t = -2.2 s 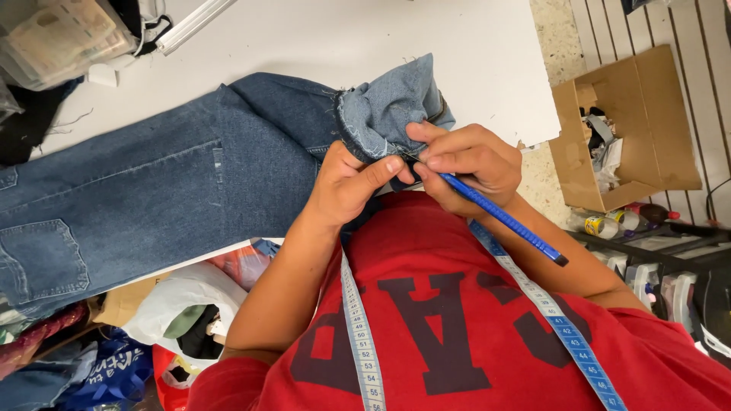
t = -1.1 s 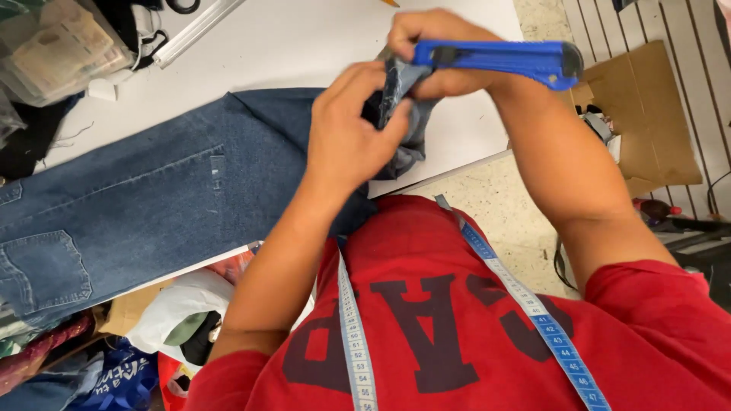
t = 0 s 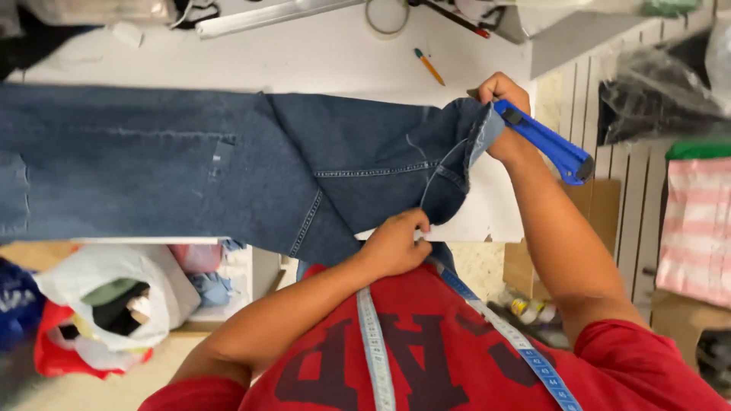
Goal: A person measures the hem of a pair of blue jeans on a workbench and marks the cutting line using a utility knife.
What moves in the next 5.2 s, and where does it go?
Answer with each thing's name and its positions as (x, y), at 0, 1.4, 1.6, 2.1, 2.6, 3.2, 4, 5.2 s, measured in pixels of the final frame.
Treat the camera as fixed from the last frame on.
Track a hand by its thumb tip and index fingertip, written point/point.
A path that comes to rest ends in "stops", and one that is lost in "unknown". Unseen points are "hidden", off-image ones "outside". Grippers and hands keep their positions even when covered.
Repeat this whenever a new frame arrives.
blue jeans: (211, 171) (411, 191) (406, 190) (417, 183) (423, 191) (433, 192) (403, 185) (290, 175)
blue utility knife: (541, 139) (527, 136) (524, 142) (528, 122) (542, 115) (537, 108) (536, 123) (442, 46)
left hand: (427, 241)/(426, 231) (512, 227)/(510, 219) (488, 238)/(482, 224) (521, 234)/(517, 236) (516, 244)/(509, 243) (523, 249)/(513, 234) (498, 243)/(501, 227) (415, 151)/(422, 131)
right hand: (463, 108)/(485, 107) (519, 114)/(535, 106) (504, 118)/(513, 119) (514, 88)/(530, 90) (551, 79)/(549, 83) (552, 70)/(548, 73) (525, 116)/(551, 100) (455, 194)/(456, 159)

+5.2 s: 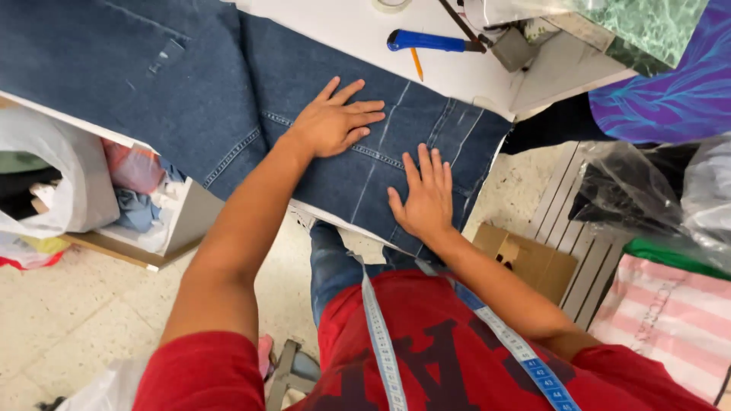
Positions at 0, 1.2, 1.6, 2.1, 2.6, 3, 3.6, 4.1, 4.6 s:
blue jeans: (223, 97) (189, 73) (194, 75) (193, 69) (193, 71) (181, 75) (192, 91) (113, 67) (145, 56)
left hand: (367, 130)/(383, 114) (337, 102)/(342, 70) (393, 116)/(388, 72) (441, 173)/(452, 133) (335, 225)/(353, 208) (362, 241)/(394, 219) (277, 238)/(285, 230) (210, 169)/(196, 165) (285, 142)/(247, 98)
right hand: (391, 189)/(405, 154) (473, 170)/(493, 160) (429, 184)/(458, 163) (486, 111)/(484, 102) (469, 98)/(496, 86) (428, 116)/(436, 97) (425, 189)/(445, 165) (354, 174)/(357, 158) (445, 104)/(448, 95)

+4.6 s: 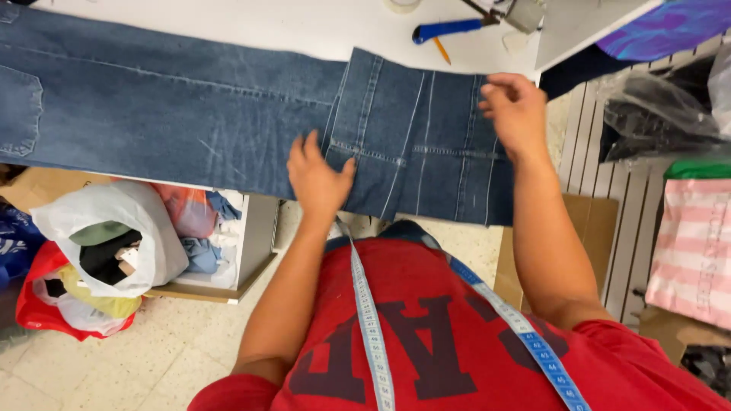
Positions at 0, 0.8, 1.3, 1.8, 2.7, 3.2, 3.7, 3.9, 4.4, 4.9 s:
blue jeans: (234, 120) (276, 124) (300, 119) (204, 111) (176, 113) (169, 110) (181, 109) (182, 110) (175, 112) (176, 110)
blue utility knife: (452, 27) (539, 70) (526, 167) (491, 88) (451, 180) (432, 241) (429, 241) (437, 252) (420, 258) (427, 266)
left hand: (351, 161)/(312, 132) (508, 172)/(489, 154) (437, 169)/(442, 155) (360, 198)/(358, 204) (345, 167)/(370, 171) (374, 186)/(385, 167) (389, 159)/(399, 162) (384, 163)/(395, 165) (376, 165)/(387, 167) (376, 161)/(388, 162)
right hand: (487, 88)/(487, 80) (531, 108)/(526, 104) (505, 176)/(501, 169) (450, 112)/(446, 109) (406, 163)/(443, 160) (394, 190)/(403, 184) (403, 196)/(401, 178) (407, 202)/(410, 183) (390, 210)/(395, 197) (393, 216)/(394, 206)

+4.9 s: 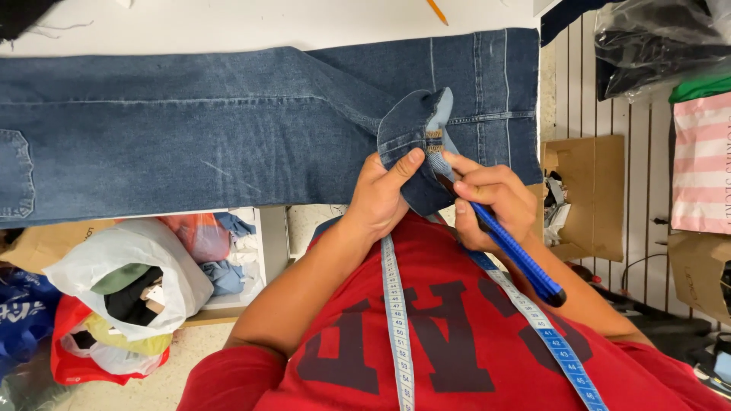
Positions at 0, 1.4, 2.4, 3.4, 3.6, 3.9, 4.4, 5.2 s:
blue utility knife: (506, 242) (567, 162) (535, 178) (552, 168) (543, 156) (563, 162) (556, 161) (542, 173)
left hand: (421, 144)/(434, 143) (460, 162)/(451, 102) (446, 147)/(444, 78) (458, 165)/(455, 81) (445, 156)/(447, 142) (464, 166)/(466, 117) (459, 173)/(469, 102) (460, 169)/(461, 96)
right hand: (455, 198)/(453, 187) (495, 144)/(472, 129) (478, 159)/(463, 143) (483, 152)/(473, 140) (472, 144)/(462, 132) (490, 141)/(480, 126) (492, 142)/(480, 129) (481, 155)/(470, 143)

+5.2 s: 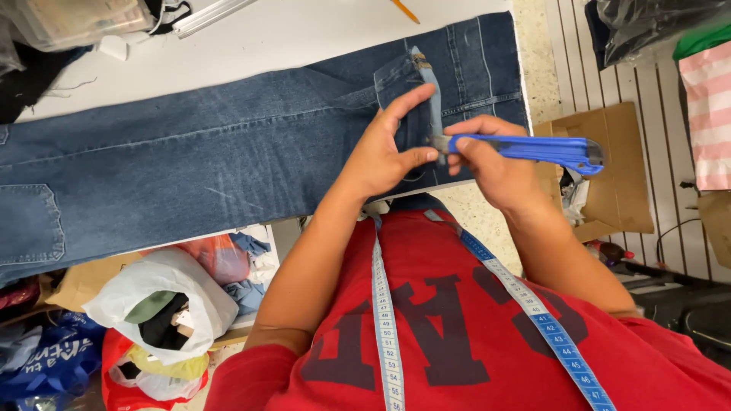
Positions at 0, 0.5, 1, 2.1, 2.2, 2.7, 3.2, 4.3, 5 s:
blue jeans: (217, 156) (217, 152) (209, 163) (209, 156) (203, 158) (191, 174) (198, 173) stops
blue utility knife: (522, 150) (506, 124) (517, 140) (460, 111) (458, 109) (486, 108) (502, 160) (478, 136) (471, 109)
left hand: (441, 158)/(430, 88) (421, 129)/(429, 122) (431, 157)/(419, 93) (379, 139)/(324, 99) (381, 141)/(376, 130) (402, 153)/(375, 87) (398, 158)/(370, 89) (379, 141)/(342, 83) (380, 129)/(308, 101)
right hand: (459, 141)/(448, 132) (445, 121)/(434, 111) (448, 131)/(437, 120) (408, 122)/(396, 114) (402, 122)/(390, 116) (407, 110)/(394, 99) (433, 157)/(424, 150) (421, 136)/(411, 132) (411, 118)/(399, 110)

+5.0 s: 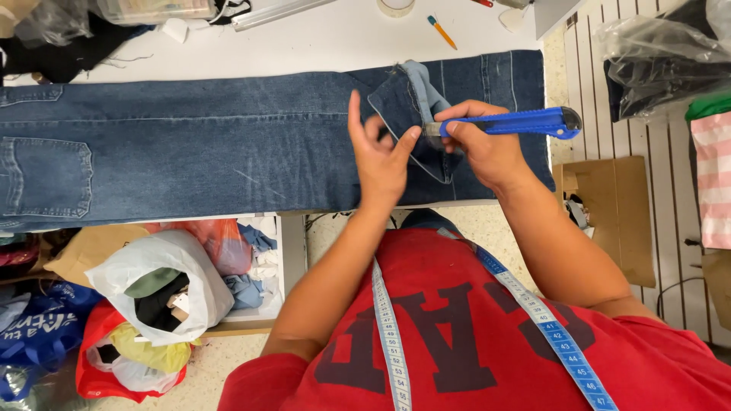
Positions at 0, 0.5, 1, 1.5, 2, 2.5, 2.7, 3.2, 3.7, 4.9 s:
blue utility knife: (505, 124) (524, 123) (526, 129) (518, 156) (475, 121) (481, 117) (477, 121) (494, 129) (502, 148) (509, 152)
left hand: (416, 133)/(353, 99) (426, 151)/(408, 96) (439, 154)/(420, 88) (431, 158)/(415, 85) (390, 129)/(347, 74) (400, 148)/(386, 108) (402, 144)/(386, 104) (420, 155)/(406, 89) (413, 153)/(400, 87) (415, 154)/(397, 90)
right hand: (447, 126)/(437, 118) (452, 125)/(442, 118) (458, 128)/(448, 118) (456, 149)/(447, 142) (425, 119)/(418, 114) (423, 116)/(413, 105) (419, 120)/(410, 112) (436, 126)/(427, 119) (439, 147)/(433, 141) (450, 149)/(441, 143)

